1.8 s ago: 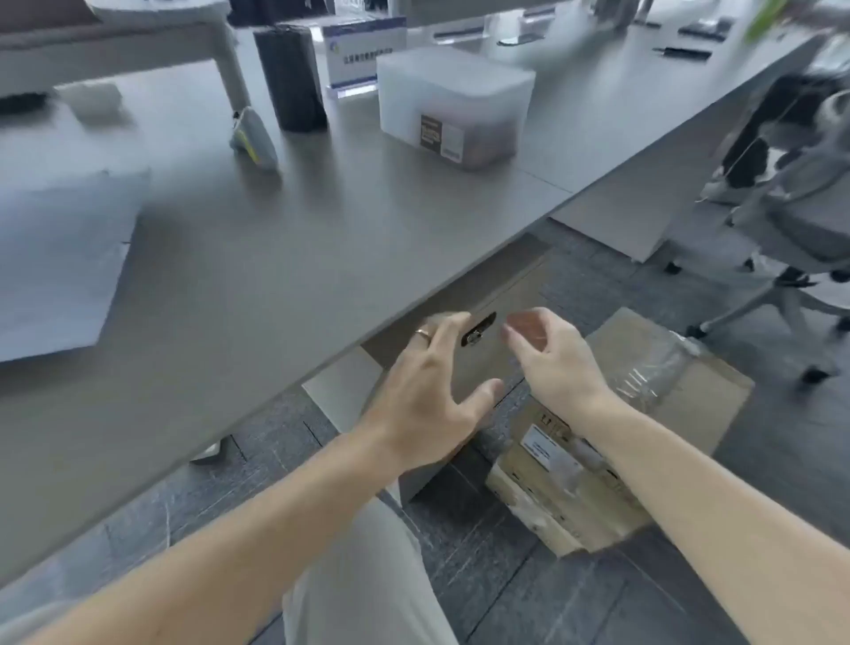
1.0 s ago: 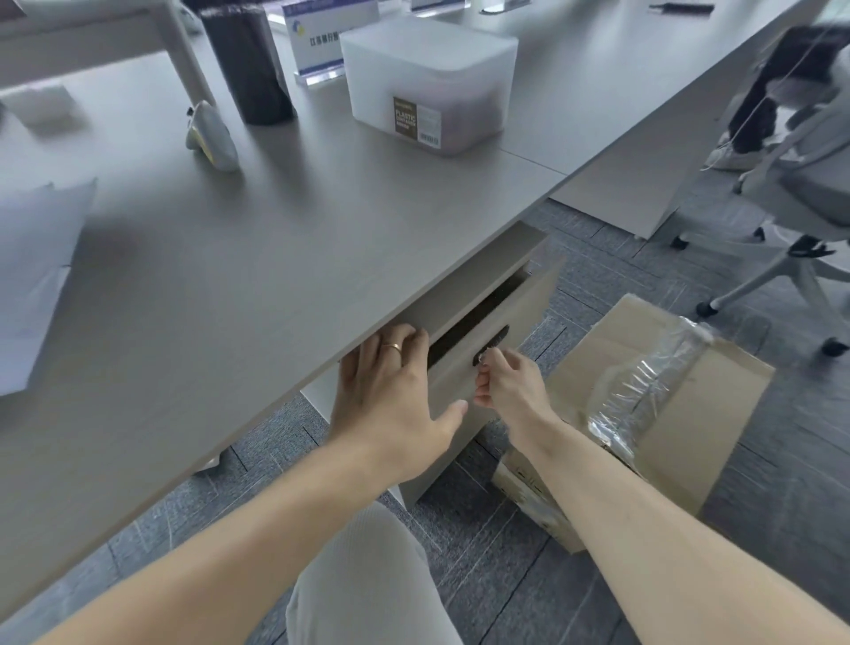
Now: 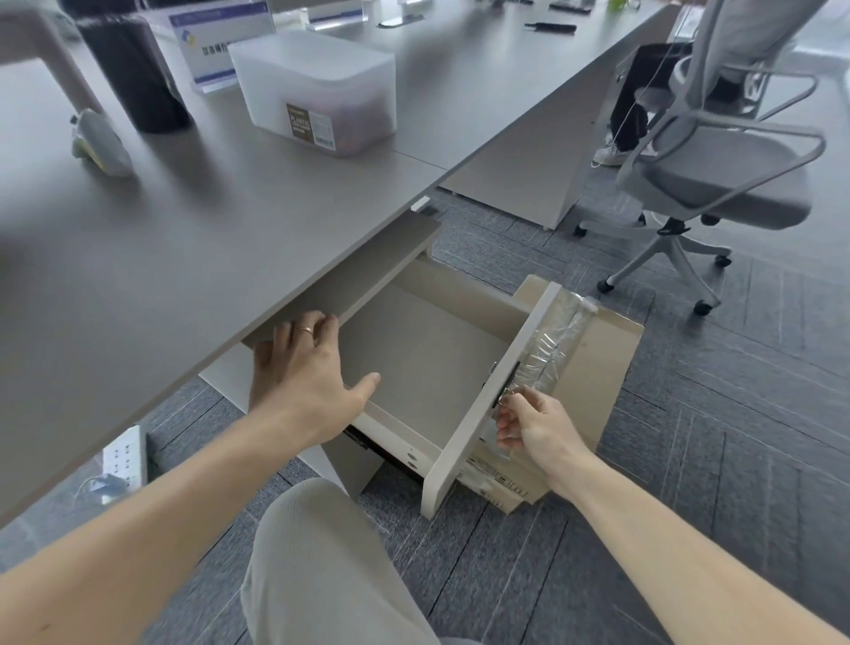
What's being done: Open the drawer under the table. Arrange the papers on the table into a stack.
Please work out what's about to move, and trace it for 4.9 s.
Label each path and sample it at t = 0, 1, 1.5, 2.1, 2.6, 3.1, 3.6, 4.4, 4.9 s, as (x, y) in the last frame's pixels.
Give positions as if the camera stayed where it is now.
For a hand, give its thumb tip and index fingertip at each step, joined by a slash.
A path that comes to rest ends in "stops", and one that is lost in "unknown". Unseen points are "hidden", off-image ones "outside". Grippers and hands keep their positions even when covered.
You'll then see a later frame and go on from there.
left hand: (376, 372)/(332, 324) (376, 371)/(329, 314) (285, 308)/(260, 226) outside outside outside unknown
right hand: (508, 400)/(498, 413) (514, 408)/(502, 421) (511, 399)/(499, 411) outside outside outside outside outside outside

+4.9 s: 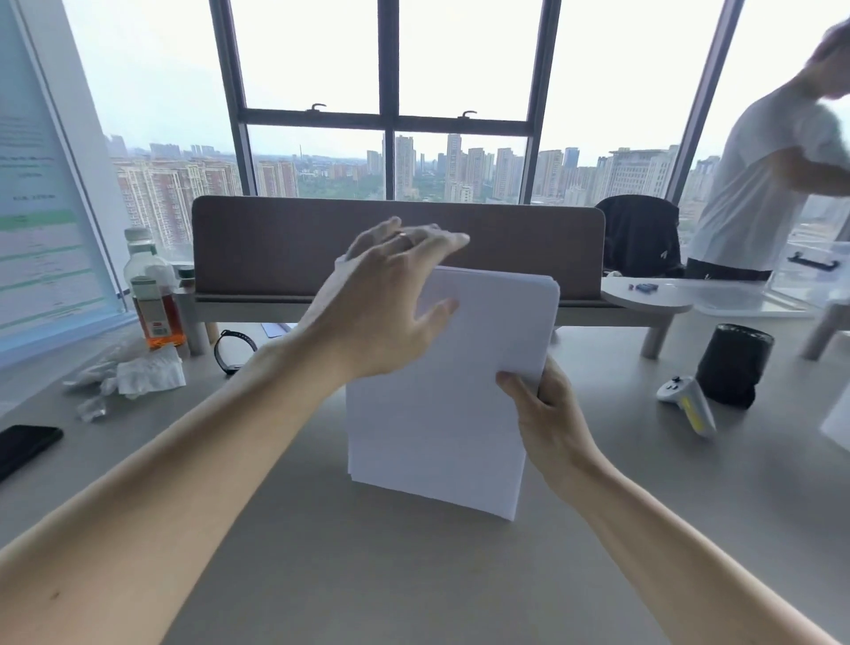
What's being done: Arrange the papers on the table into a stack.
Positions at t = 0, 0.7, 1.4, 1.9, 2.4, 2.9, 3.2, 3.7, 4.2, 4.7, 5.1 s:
stack of white papers: (445, 386) (442, 386) (431, 374) (421, 418) (425, 427) (427, 425) (434, 414) stops
left hand: (452, 296)/(462, 221) (366, 420)/(381, 388) (414, 292)/(404, 292) (320, 420)/(328, 390) (317, 424)/(330, 392) (331, 433)/(345, 411) (339, 430)/(352, 401) (338, 423)/(339, 394) (336, 437)/(347, 402) stops
right hand: (505, 383)/(490, 350) (492, 413)/(487, 374) (514, 417)/(540, 403) (506, 437)/(502, 404) (519, 419)/(515, 395) (520, 420)/(515, 396) (522, 426)/(516, 399) stops

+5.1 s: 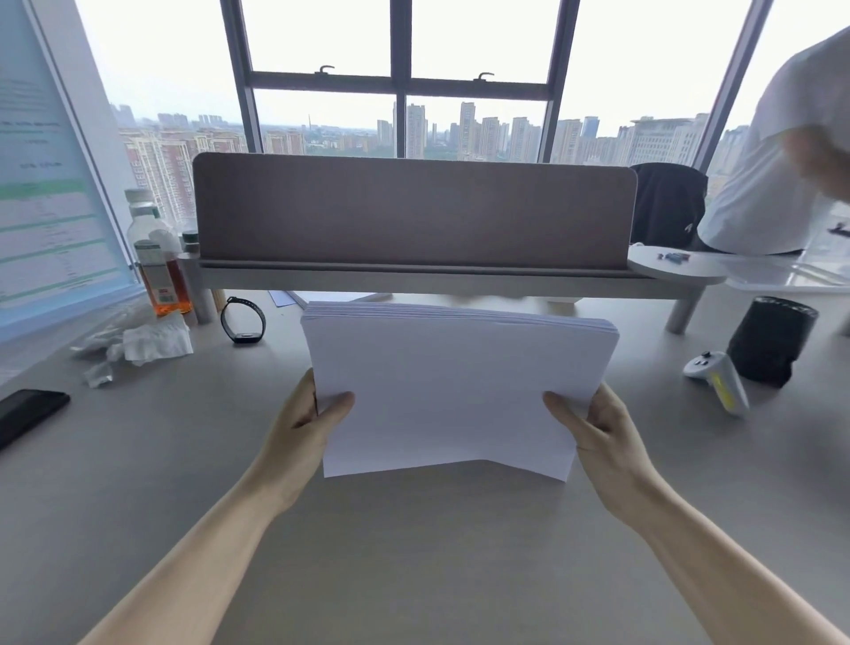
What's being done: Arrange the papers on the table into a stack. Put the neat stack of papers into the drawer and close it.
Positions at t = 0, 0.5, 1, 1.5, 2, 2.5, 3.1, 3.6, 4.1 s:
stack of white papers: (454, 388) (455, 391) (773, 427) hidden outside outside outside outside hidden
left hand: (344, 402)/(355, 366) (350, 403)/(356, 368) (578, 384)/(582, 345) outside outside outside outside outside outside
right hand: (550, 398)/(543, 373) (549, 398)/(542, 379) outside unknown

